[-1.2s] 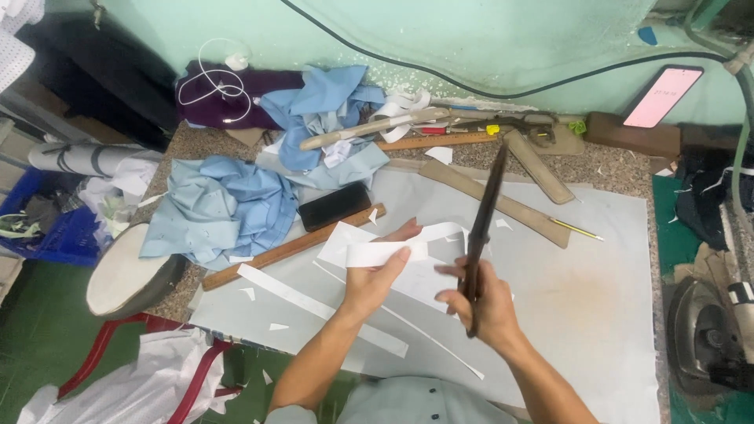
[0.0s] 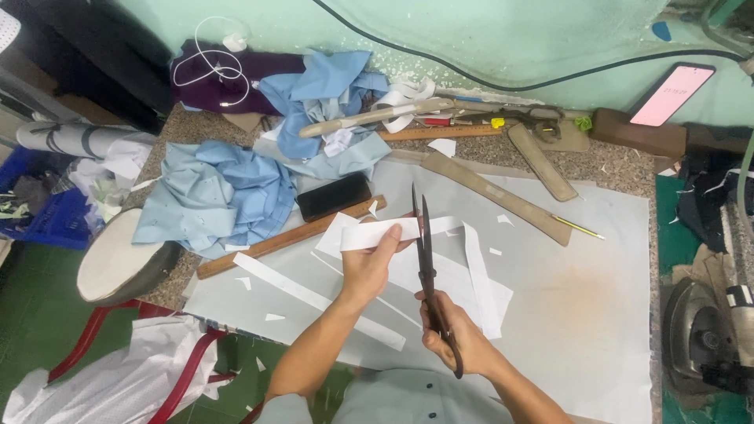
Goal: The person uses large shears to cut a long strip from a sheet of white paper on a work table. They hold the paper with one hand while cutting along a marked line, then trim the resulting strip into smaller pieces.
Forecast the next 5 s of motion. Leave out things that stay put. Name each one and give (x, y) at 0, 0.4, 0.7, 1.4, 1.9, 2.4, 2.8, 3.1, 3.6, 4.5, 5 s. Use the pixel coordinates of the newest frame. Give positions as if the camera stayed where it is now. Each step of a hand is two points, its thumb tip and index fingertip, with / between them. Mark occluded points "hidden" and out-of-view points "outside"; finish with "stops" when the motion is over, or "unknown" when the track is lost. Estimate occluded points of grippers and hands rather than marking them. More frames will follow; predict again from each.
right hand: (424, 333)/(415, 302) (418, 323)/(416, 300) (414, 335)/(416, 300) (414, 326)/(422, 303) (415, 326)/(424, 304) (415, 324)/(424, 306) (416, 324)/(425, 306) (417, 324)/(425, 305) (421, 323)/(429, 306) (427, 322)/(437, 307) (432, 323)/(441, 309)

